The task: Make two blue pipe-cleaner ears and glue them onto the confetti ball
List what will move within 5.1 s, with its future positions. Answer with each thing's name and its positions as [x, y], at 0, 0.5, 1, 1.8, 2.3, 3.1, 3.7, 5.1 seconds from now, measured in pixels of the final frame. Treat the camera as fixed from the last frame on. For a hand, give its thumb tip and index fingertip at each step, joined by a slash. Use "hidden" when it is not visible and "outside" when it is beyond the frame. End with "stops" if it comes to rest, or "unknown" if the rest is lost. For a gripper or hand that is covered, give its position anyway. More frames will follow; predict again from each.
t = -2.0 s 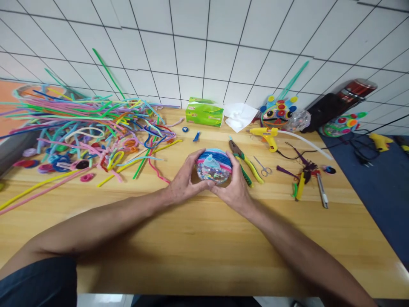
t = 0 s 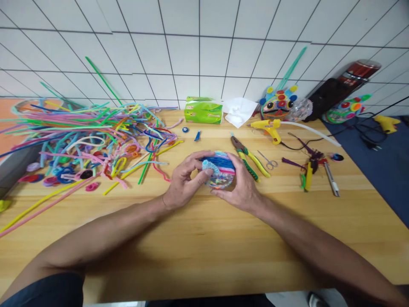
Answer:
confetti ball with blue and pink bands: [220, 171] [222, 170] [222, 172] [221, 172] [223, 171] [220, 172] [209, 163] [209, 158]
blue pipe-cleaner ear: [210, 166] [213, 160] [204, 164] [208, 164] [214, 157] [209, 161] [205, 153] [205, 147]
left hand: [211, 172]/[209, 175] [210, 167]/[207, 160] [215, 170]/[208, 168] [210, 163]/[205, 163] [207, 161]/[207, 162] [221, 194]/[215, 151] [218, 183]/[209, 143] [206, 154]/[205, 154]
right hand: [209, 190]/[226, 152] [210, 190]/[227, 150] [208, 194]/[223, 152] [207, 193]/[222, 152] [212, 190]/[227, 149] [212, 194]/[225, 151] [214, 156]/[212, 154] [210, 148]/[210, 152]

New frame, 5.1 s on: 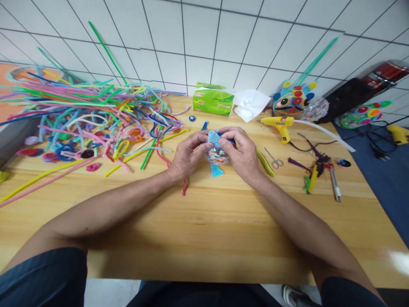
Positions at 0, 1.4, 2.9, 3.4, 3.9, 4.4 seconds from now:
confetti ball with blue and pink bands: [219, 149] [215, 140] stops
blue pipe-cleaner ear: [214, 138] [203, 127] [206, 128] stops
blue pipe-cleaner ear: [216, 171] [216, 171] [216, 171] [214, 172] [230, 193] [212, 173]
left hand: [215, 145]/[212, 145] [218, 148]/[205, 131] [220, 152]/[208, 128] [202, 133]/[190, 112] [232, 183]/[216, 185] [221, 168]/[213, 169]
right hand: [219, 140]/[219, 144] [244, 134]/[243, 136] [275, 145]/[282, 139] [212, 174]/[215, 171] [224, 186]/[229, 182] [274, 138]/[283, 130]

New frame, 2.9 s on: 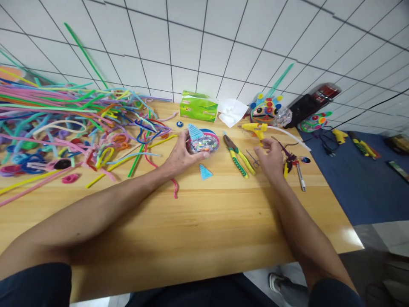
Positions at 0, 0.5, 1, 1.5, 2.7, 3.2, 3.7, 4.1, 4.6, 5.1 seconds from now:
blue pipe-cleaner ear: [205, 172] [203, 172] [218, 183] [206, 170] [212, 175] [215, 177] [215, 178] stops
yellow hot glue gun with glue stick: [257, 130] [257, 130] [257, 130] [258, 129] [260, 143] [258, 131] [254, 137] stops
left hand: [209, 155]/[197, 134] [194, 139]/[180, 119] [221, 182]/[207, 186] [211, 170]/[203, 171] [214, 179]/[211, 180] [212, 177]/[212, 180] [214, 182]/[215, 182] [211, 180]/[210, 180] [214, 180]/[211, 181] [216, 181]/[214, 183]
right hand: [255, 147]/[260, 141] [202, 176]/[204, 173] [214, 187]/[218, 182] [254, 141]/[260, 134] [246, 150]/[251, 151] [254, 139]/[258, 135] [219, 178]/[218, 175] [213, 180]/[213, 182] [214, 181]/[214, 186] [216, 177]/[215, 173]

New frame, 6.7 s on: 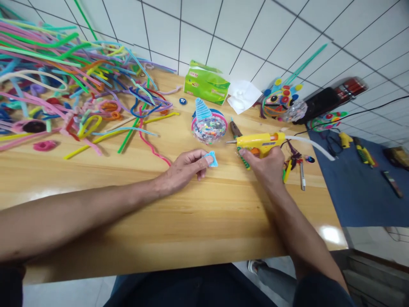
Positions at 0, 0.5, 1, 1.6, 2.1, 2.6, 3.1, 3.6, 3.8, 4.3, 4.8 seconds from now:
yellow hot glue gun with glue stick: [262, 142] [255, 150] [254, 151] [254, 150] [254, 151] [255, 153] [254, 153] [254, 152] [254, 152] [276, 132] [272, 126]
left hand: [218, 158]/[209, 168] [217, 158]/[209, 165] [216, 160]/[210, 164] [216, 160]/[210, 164] [216, 158]/[209, 163] [214, 153]/[205, 158] [213, 153]/[204, 157] [213, 151]/[204, 156] [213, 151]/[204, 156] [214, 154]/[208, 159] [216, 159]/[208, 159]
right hand: [241, 148]/[252, 149] [241, 154]/[243, 153] [243, 157]/[245, 158] [244, 158]/[245, 158] [244, 159]/[244, 156] [245, 159]/[241, 149] [245, 160]/[240, 150] [245, 160]/[240, 152] [245, 160]/[241, 154] [260, 139]/[263, 139] [265, 136]/[272, 133]

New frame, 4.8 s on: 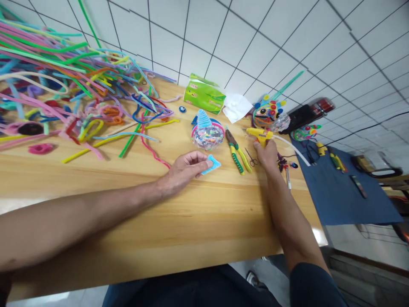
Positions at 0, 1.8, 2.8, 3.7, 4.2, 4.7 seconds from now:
blue pipe-cleaner ear: [212, 165] [231, 123] [228, 125] stops
right hand: [256, 144]/[262, 141] [228, 124]/[234, 130] [225, 124]/[229, 130] [223, 124]/[227, 131] stops

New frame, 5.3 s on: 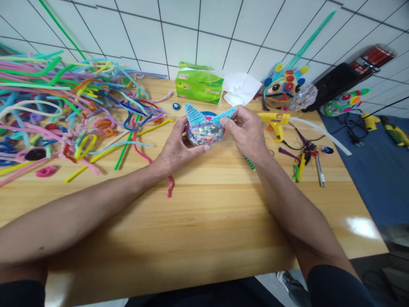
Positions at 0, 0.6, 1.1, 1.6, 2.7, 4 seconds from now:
right hand: [216, 117]/[224, 123] [213, 116]/[215, 118] [214, 119]/[217, 120] [215, 118]/[217, 117] [218, 133]/[218, 118] [220, 121]/[225, 123]

